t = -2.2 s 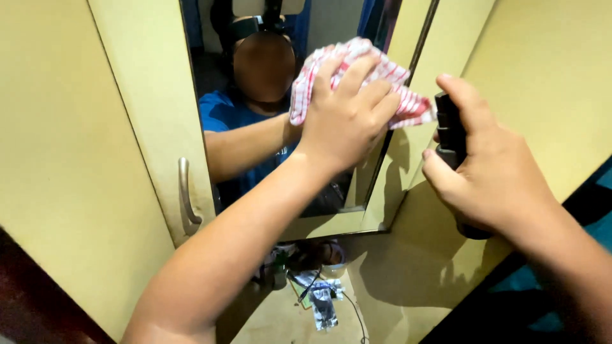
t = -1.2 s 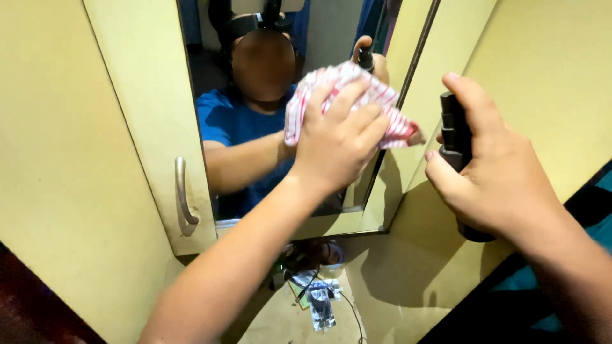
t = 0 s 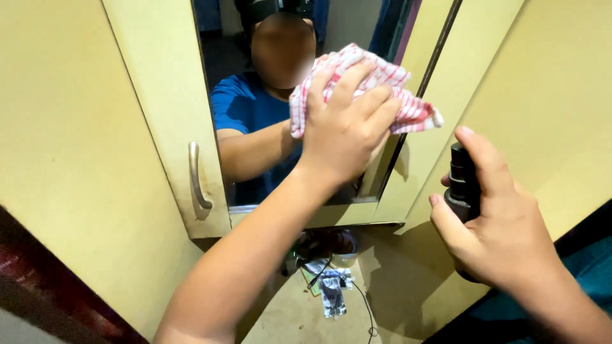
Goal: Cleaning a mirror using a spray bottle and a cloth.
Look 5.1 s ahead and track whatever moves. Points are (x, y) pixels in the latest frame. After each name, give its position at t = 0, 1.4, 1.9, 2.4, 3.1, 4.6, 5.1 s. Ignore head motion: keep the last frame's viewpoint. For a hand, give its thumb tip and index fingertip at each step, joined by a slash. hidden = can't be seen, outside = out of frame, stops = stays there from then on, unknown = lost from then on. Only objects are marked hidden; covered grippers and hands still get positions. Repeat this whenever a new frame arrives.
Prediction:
red and white checked cloth: (356, 91) (298, 133) (290, 133) (360, 111) (334, 190) (286, 285) (277, 278)
black spray bottle: (467, 210) (405, 238) (392, 243) (422, 239) (390, 260) (329, 298) (329, 294)
left hand: (390, 120)/(395, 99) (327, 158)/(326, 137) (319, 157)/(316, 134) (392, 143)/(399, 121) (344, 213)/(347, 191) (276, 300)/(286, 273) (280, 286)/(274, 256)
right hand: (435, 200)/(465, 130) (378, 228)/(411, 163) (368, 230)/(401, 172) (398, 223)/(434, 166) (370, 253)/(392, 198) (323, 287)/(325, 255) (321, 289)/(327, 252)

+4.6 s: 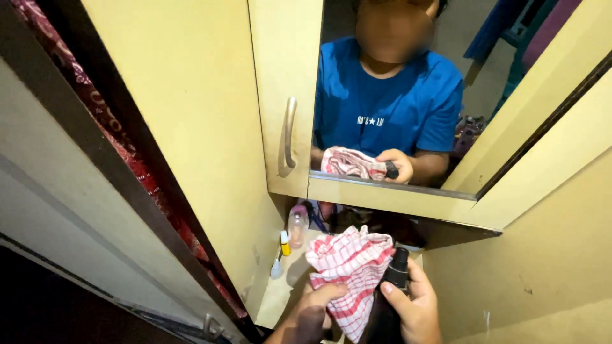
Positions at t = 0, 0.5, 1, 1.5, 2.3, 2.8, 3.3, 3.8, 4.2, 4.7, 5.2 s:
red and white checked cloth: (350, 272) (344, 264) (328, 238) (314, 242) (316, 242) (346, 182) outside (407, 138) (416, 134) (410, 107) (419, 148)
black spray bottle: (390, 298) (392, 294) (406, 278) (398, 226) (405, 180) (454, 214) (475, 243) (464, 247) stops
left hand: (338, 284)/(351, 261) (346, 273)/(344, 241) (329, 258)/(327, 220) (313, 251)/(303, 220) (320, 255)/(309, 226) (371, 197)/(360, 170) (491, 49)/(475, 15) (423, 175)/(421, 145) (430, 156)/(454, 131) (424, 126)/(444, 98) (434, 169)/(458, 149)
right hand: (386, 286)/(394, 253) (385, 288)/(398, 251) (407, 264)/(429, 208) (376, 218)/(409, 171) (385, 170)/(422, 121) (427, 199)/(500, 152) (454, 223)/(525, 181) (446, 228)/(506, 189) stops

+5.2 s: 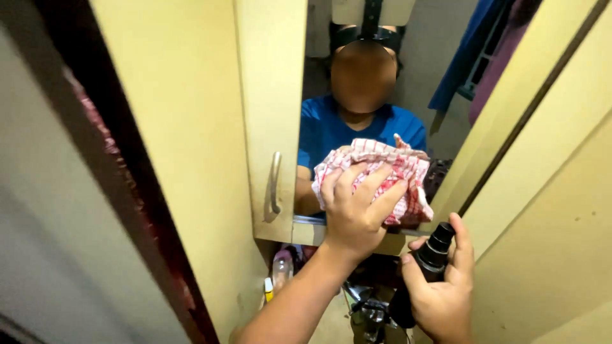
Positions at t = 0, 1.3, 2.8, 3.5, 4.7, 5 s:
red and white checked cloth: (373, 183) (351, 173) (381, 169) (348, 202) (330, 207) (341, 208)
black spray bottle: (423, 273) (416, 269) (429, 269) (426, 275) (393, 275) (415, 277)
left hand: (387, 201)/(403, 183) (365, 192)/(377, 173) (396, 191)/(413, 172) (364, 220)/(373, 203) (347, 229)/(350, 209) (362, 231)/(368, 213)
right hand: (407, 256)/(452, 216) (399, 253)/(444, 208) (411, 255)/(459, 212) (408, 261)/(452, 217) (375, 260)/(411, 214) (398, 262)/(438, 220)

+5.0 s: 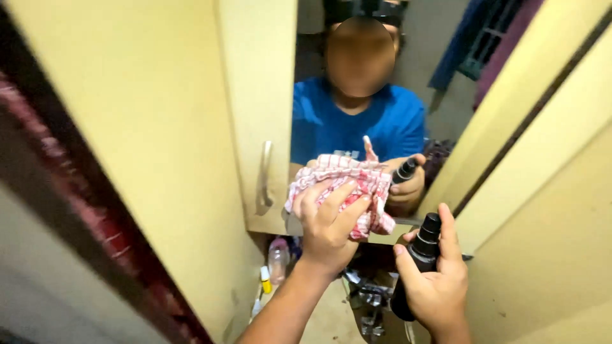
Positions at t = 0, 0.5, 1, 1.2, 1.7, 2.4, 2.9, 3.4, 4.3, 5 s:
red and white checked cloth: (339, 195) (396, 197) (442, 177) (449, 189) (430, 209) (347, 206) (356, 207) (421, 217) (340, 190) (308, 176)
black spray bottle: (417, 265) (460, 283) (481, 278) (484, 286) (471, 286) (414, 273) (428, 274) (465, 295) (409, 289) (370, 272)
left hand: (362, 219)/(368, 200) (414, 219)/(428, 201) (462, 199)/(478, 183) (466, 211)/(480, 196) (450, 227)/(459, 213) (369, 225)/(374, 208) (376, 226)/(383, 209) (439, 237)/(448, 223) (351, 209)/(346, 187) (314, 195)/(296, 168)
right hand: (399, 249)/(442, 206) (440, 264)/(495, 228) (461, 259)/(520, 224) (464, 266)/(521, 234) (453, 268)/(505, 235) (396, 259)/(435, 217) (410, 259)/(452, 218) (445, 278)/(495, 243) (391, 272)/(432, 228) (351, 262)/(387, 214)

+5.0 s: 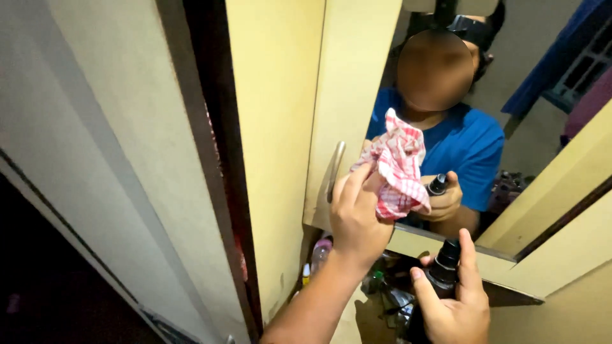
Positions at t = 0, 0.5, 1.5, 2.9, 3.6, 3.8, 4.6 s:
red and white checked cloth: (394, 177) (395, 169) (407, 169) (541, 262) (447, 244) (413, 232) (419, 180)
black spray bottle: (436, 287) (442, 258) (470, 274) outside (512, 337) (486, 325) (469, 305)
left hand: (395, 197)/(385, 168) (396, 190)/(386, 161) (406, 193)/(399, 161) (532, 282)/(560, 260) (449, 264)/(461, 241) (417, 256)/(418, 228) (419, 204)/(417, 172)
right hand: (415, 272)/(464, 232) (420, 244)/(473, 198) (445, 255)/(503, 212) (537, 323)/outside (488, 312)/(553, 281) (461, 303)/(522, 267) (439, 285)/(499, 241)

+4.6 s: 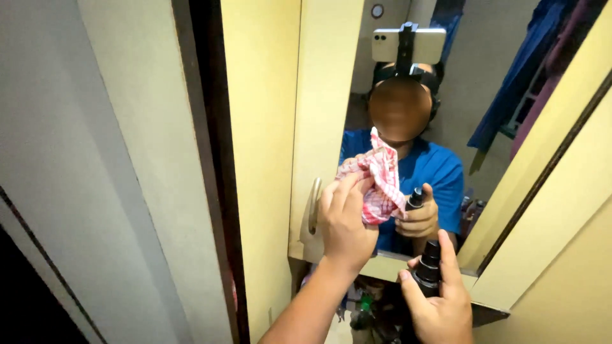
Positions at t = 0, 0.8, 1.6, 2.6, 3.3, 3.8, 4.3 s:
red and white checked cloth: (373, 186) (376, 242) outside outside outside outside outside
black spray bottle: (424, 285) (426, 322) outside outside stops
left hand: (375, 205)/(370, 180) (388, 267)/(375, 233) (306, 341)/(326, 338) outside outside outside outside
right hand: (402, 274)/(441, 233) (408, 308)/(445, 263) outside/(372, 339) outside outside outside outside

